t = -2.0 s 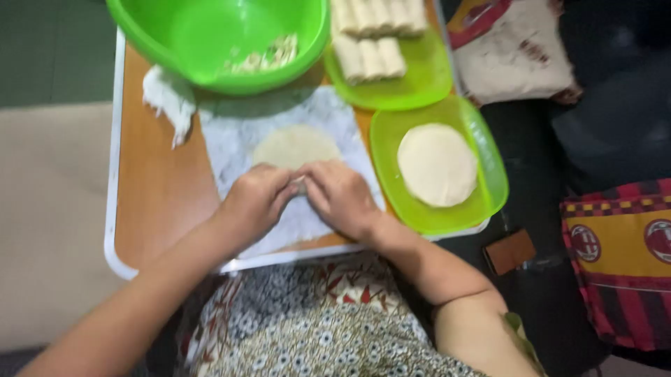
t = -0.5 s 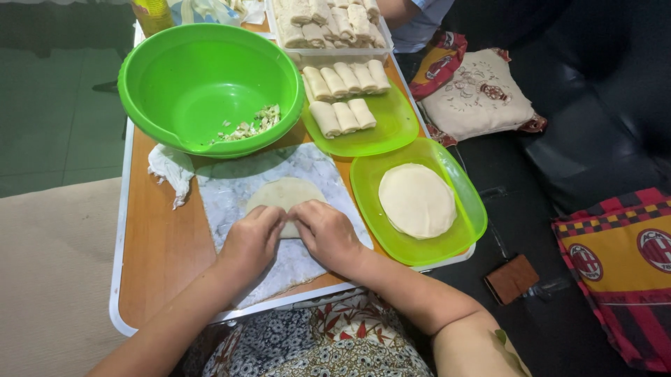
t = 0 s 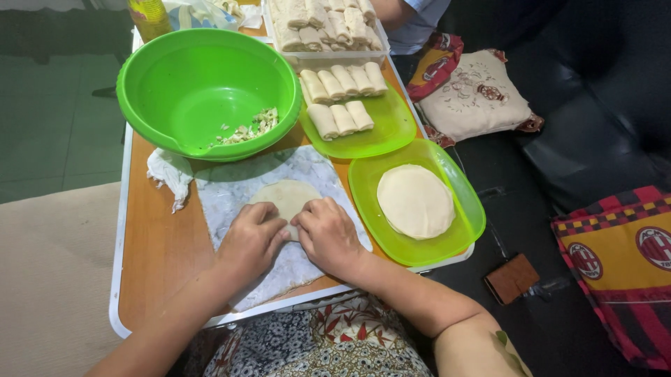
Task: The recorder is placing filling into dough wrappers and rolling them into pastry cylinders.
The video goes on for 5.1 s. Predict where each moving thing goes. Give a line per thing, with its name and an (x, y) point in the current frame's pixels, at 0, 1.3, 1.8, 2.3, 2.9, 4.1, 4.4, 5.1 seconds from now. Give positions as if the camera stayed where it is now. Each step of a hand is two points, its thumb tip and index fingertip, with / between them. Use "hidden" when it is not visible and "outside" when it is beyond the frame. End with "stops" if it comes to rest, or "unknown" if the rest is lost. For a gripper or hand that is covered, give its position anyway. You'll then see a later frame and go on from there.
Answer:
left hand: (285, 234)/(284, 225) (312, 268)/(307, 242) (312, 258)/(313, 230) (291, 202)/(304, 183) (282, 186)/(305, 199) (279, 228)/(283, 214) (297, 269)/(295, 239) (310, 274)/(299, 231)
right hand: (299, 227)/(297, 225) (325, 239)/(321, 232) (326, 237)/(322, 229) (315, 232)/(306, 217) (304, 251)/(294, 233) (305, 241)/(290, 225) (305, 240)/(293, 205) (312, 187)/(302, 177)

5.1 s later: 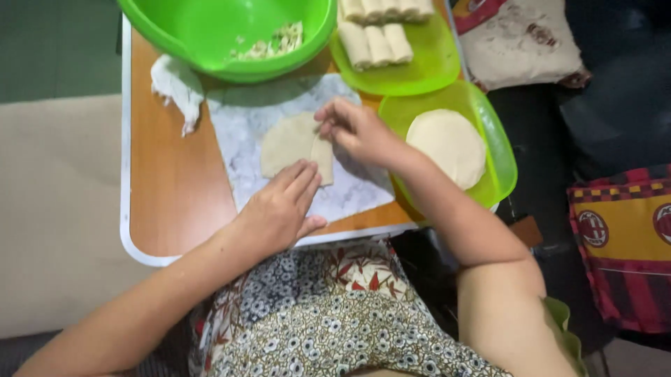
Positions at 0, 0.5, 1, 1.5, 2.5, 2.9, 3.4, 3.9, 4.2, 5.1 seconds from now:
filled dough wrapper: (298, 150) (291, 154) (288, 161) (296, 159) (309, 148) (311, 151) (308, 149) (304, 145) stops
left hand: (322, 224)/(314, 178) (318, 219)/(311, 174) (299, 209)/(304, 174) (276, 181)/(256, 157) (304, 180)/(305, 174) (303, 189)/(301, 184) (274, 119)/(274, 105) (289, 116)/(287, 111) (289, 111)/(288, 102) (279, 109)/(287, 95)
right hand: (330, 131)/(321, 119) (284, 133)/(278, 126) (263, 155)/(254, 152) (279, 146)/(278, 137) (316, 154)/(315, 150) (328, 148)/(313, 143) (320, 110)/(315, 103) (306, 116)/(301, 98) (306, 110)/(303, 96) (300, 112)/(292, 84)

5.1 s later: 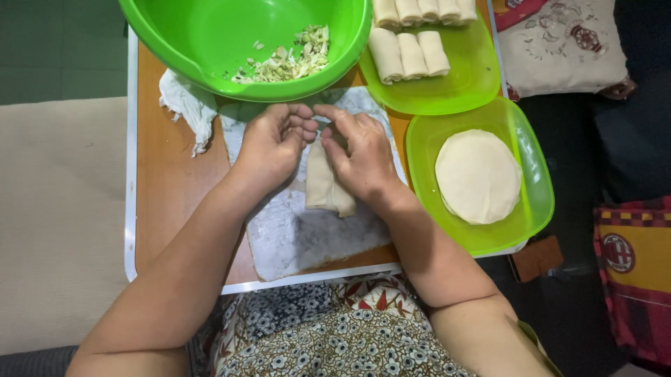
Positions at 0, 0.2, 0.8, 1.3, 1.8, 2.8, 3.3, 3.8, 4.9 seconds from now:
left hand: (300, 131)/(309, 115) (305, 135)/(309, 117) (300, 135)/(301, 115) (305, 140)/(306, 113) (309, 143)/(300, 124) (311, 138)/(305, 108) (320, 140)/(309, 119) stops
right hand: (324, 140)/(318, 110) (325, 137)/(317, 110) (321, 137)/(310, 112) (328, 131)/(319, 106) (327, 127)/(319, 106) (321, 143)/(315, 105) (327, 138)/(320, 109) (332, 133)/(323, 109) (351, 117)/(346, 105)

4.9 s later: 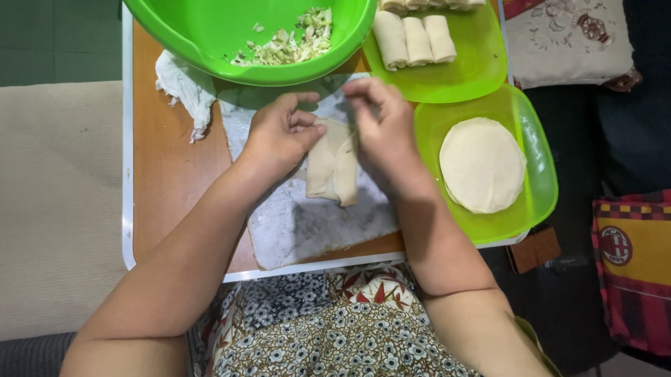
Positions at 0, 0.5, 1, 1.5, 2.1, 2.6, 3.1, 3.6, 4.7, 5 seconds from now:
filled dough wrapper: (331, 162) (331, 162) (329, 163) (328, 164) (331, 171) (331, 176) (336, 178) (336, 177) (339, 167) (338, 161)
left hand: (322, 129)/(317, 99) (321, 131)/(319, 98) (314, 125)/(315, 96) (318, 131)/(311, 118) (321, 202)/(315, 184) (324, 203)/(319, 198) (334, 219)/(324, 210) (321, 217)/(322, 209) (328, 183)/(331, 171) (327, 169)/(335, 151)
right hand: (352, 102)/(347, 89) (345, 124)/(331, 99) (336, 130)/(325, 100) (344, 114)/(337, 99) (332, 162)/(320, 158) (325, 171)/(319, 161) (340, 176)/(329, 174) (346, 193)/(336, 182) (352, 180)/(346, 166) (353, 161)/(349, 140)

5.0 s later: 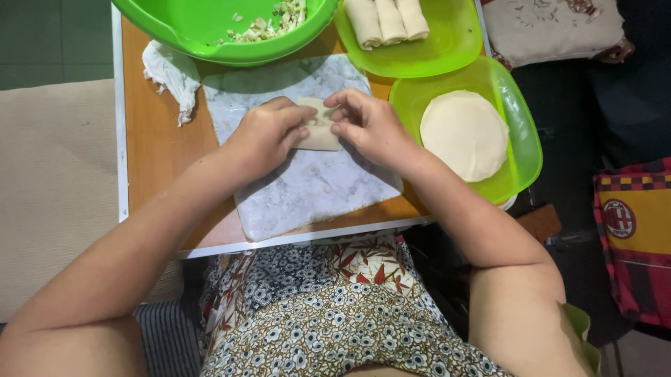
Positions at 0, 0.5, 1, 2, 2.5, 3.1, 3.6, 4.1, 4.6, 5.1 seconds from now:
filled dough wrapper: (318, 127) (318, 129) (318, 136) (315, 128) (316, 118) (317, 113) (318, 83) (310, 93) (316, 95) (312, 104)
left hand: (306, 132)/(313, 114) (307, 131)/(306, 127) (305, 139)/(306, 133) (312, 149)/(307, 130) (307, 106)/(307, 102) (312, 135)/(309, 109) (301, 77)/(312, 80) (303, 105)/(310, 80) (298, 105)/(312, 78) (292, 100)/(308, 82)
right hand: (333, 127)/(328, 108) (335, 125)/(330, 114) (332, 132)/(333, 124) (323, 143)/(330, 130) (320, 109)/(316, 105) (320, 132)/(326, 110) (327, 74)/(325, 52) (337, 82)/(324, 65) (360, 73)/(333, 64) (321, 127)/(325, 71)

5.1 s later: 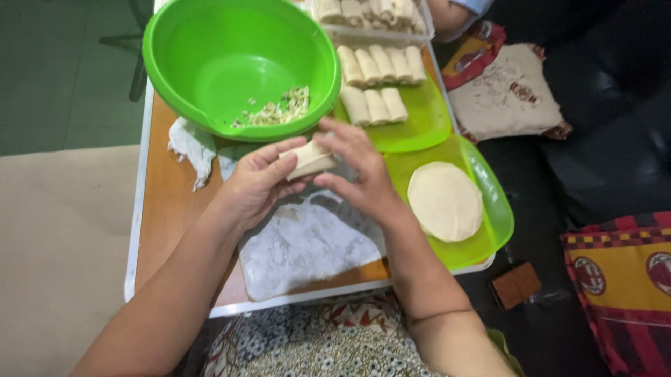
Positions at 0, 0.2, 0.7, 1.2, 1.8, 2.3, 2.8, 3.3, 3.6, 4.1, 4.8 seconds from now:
filled dough wrapper: (307, 160) (312, 169) (317, 168) (316, 165) (311, 155) (304, 169) stops
left hand: (290, 157)/(304, 141) (291, 159)/(312, 153) (313, 180)/(309, 151) (311, 179)/(311, 156) (286, 152)/(314, 154) (313, 184)/(309, 150) (310, 178)/(313, 163) (305, 174)/(311, 168) stops
right hand: (316, 180)/(320, 135) (318, 182)/(317, 152) (321, 178)/(320, 153) (321, 176)/(319, 150) (309, 176)/(316, 148) (324, 172)/(328, 129) (322, 175)/(319, 153) (315, 177)/(309, 162) stops

